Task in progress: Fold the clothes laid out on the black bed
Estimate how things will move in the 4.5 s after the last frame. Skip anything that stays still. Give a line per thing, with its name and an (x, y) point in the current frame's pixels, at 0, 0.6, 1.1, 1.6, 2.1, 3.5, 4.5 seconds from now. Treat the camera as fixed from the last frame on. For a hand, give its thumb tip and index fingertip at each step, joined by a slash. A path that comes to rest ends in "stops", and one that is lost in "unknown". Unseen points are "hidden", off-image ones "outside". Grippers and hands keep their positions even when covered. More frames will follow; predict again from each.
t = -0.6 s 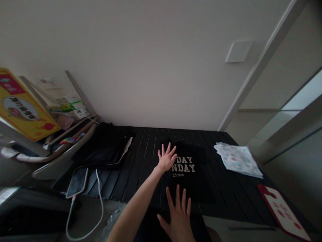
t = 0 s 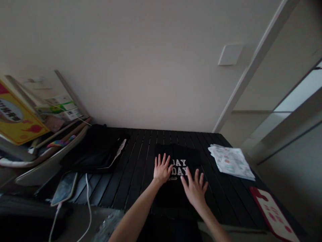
black T-shirt with white lettering: (177, 175) (178, 175) (174, 175) (169, 176) (170, 182) (167, 179) (205, 163)
left hand: (173, 167)/(170, 157) (216, 217)/(210, 195) (197, 207)/(189, 186) (173, 209)/(170, 186) (160, 224)/(166, 199) (158, 173)/(153, 163) (200, 172)/(196, 157)
right hand: (182, 179)/(188, 169) (195, 165)/(196, 160) (174, 158)/(176, 151) (172, 175)/(171, 164) (183, 221)/(174, 191) (173, 176)/(179, 166) (205, 165)/(208, 156)

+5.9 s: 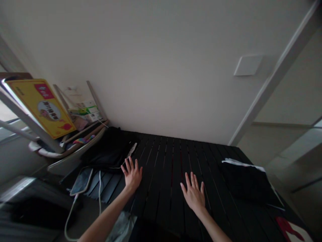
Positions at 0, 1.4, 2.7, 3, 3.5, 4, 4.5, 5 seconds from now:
plain black long-sleeved shirt: (110, 148) (146, 178) (164, 199) (170, 197) (183, 188) (170, 194) (174, 188) (169, 187)
left hand: (140, 168)/(137, 160) (172, 186)/(175, 171) (182, 220)/(189, 208) (165, 186)/(167, 175) (160, 176)/(160, 167) (157, 199)/(153, 203) (170, 184)/(171, 175) (156, 197)/(149, 193)
right hand: (182, 184)/(187, 174) (188, 184)/(192, 173) (184, 189)/(187, 189) (198, 204)/(196, 195) (223, 193)/(222, 184) unknown

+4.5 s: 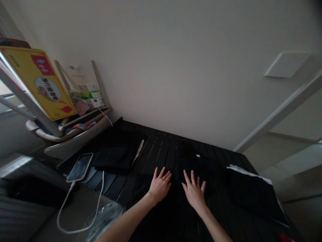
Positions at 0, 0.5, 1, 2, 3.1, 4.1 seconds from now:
plain black long-sleeved shirt: (176, 188) (171, 188) (182, 185) (185, 179) (176, 173) (176, 172)
left hand: (172, 183)/(174, 174) (157, 195)/(149, 190) (173, 179)/(169, 169) (167, 165)/(167, 154) (144, 146)/(138, 138) (157, 144)/(155, 139)
right hand: (184, 183)/(184, 171) (195, 170)/(192, 165) (212, 178)/(212, 165) (209, 164)/(212, 152) (208, 155)/(209, 154) (192, 182)/(186, 173)

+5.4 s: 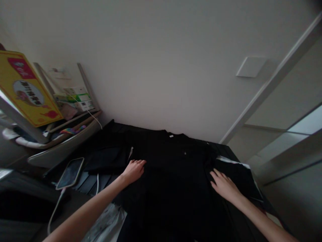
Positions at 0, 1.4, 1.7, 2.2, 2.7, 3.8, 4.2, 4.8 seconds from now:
plain black long-sleeved shirt: (174, 185) (175, 180) (175, 181) (170, 176) (169, 171) (175, 179) (172, 190) (172, 191)
left hand: (142, 169)/(146, 163) (140, 199)/(144, 179) (138, 174)/(141, 165) (133, 142)/(128, 137) (146, 131)/(146, 123) (138, 185)/(141, 179) (128, 210)/(135, 195) (155, 196)/(159, 188)
right hand: (214, 181)/(210, 174) (220, 155)/(218, 146) (216, 158)/(213, 148) (216, 160)/(222, 161) (190, 170)/(189, 160) stops

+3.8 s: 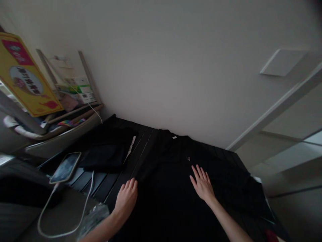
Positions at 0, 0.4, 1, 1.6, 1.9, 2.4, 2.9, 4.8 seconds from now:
plain black long-sleeved shirt: (174, 188) (169, 204) (168, 208) (169, 169) (169, 169) (169, 169) (169, 169) hidden
left hand: (133, 188)/(137, 182) (119, 218)/(128, 201) (150, 205)/(155, 196) (162, 149)/(163, 142) (163, 144)/(161, 139) (163, 143)/(160, 138) (160, 143)/(161, 140) (162, 170)/(163, 156)
right hand: (191, 178)/(193, 167) (191, 178)/(193, 168) (191, 176)/(192, 167) (170, 151)/(174, 146) (172, 148)/(177, 141) (169, 157)/(172, 150) (138, 216)/(141, 193) unknown

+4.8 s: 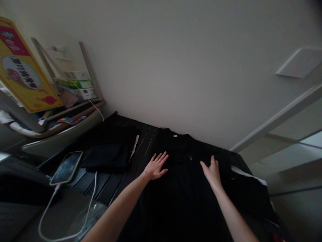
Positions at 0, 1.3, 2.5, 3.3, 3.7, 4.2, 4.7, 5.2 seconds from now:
plain black long-sleeved shirt: hidden (173, 185) (170, 220) (170, 220) (171, 199) (172, 194) (174, 186) (179, 164)
left hand: (168, 171)/(169, 157) (166, 167)/(165, 158) (135, 227)/(147, 214) (130, 240)/(151, 239) (144, 190)/(144, 180) (151, 176)/(149, 173) (154, 169)/(150, 161) (162, 136)/(158, 127)

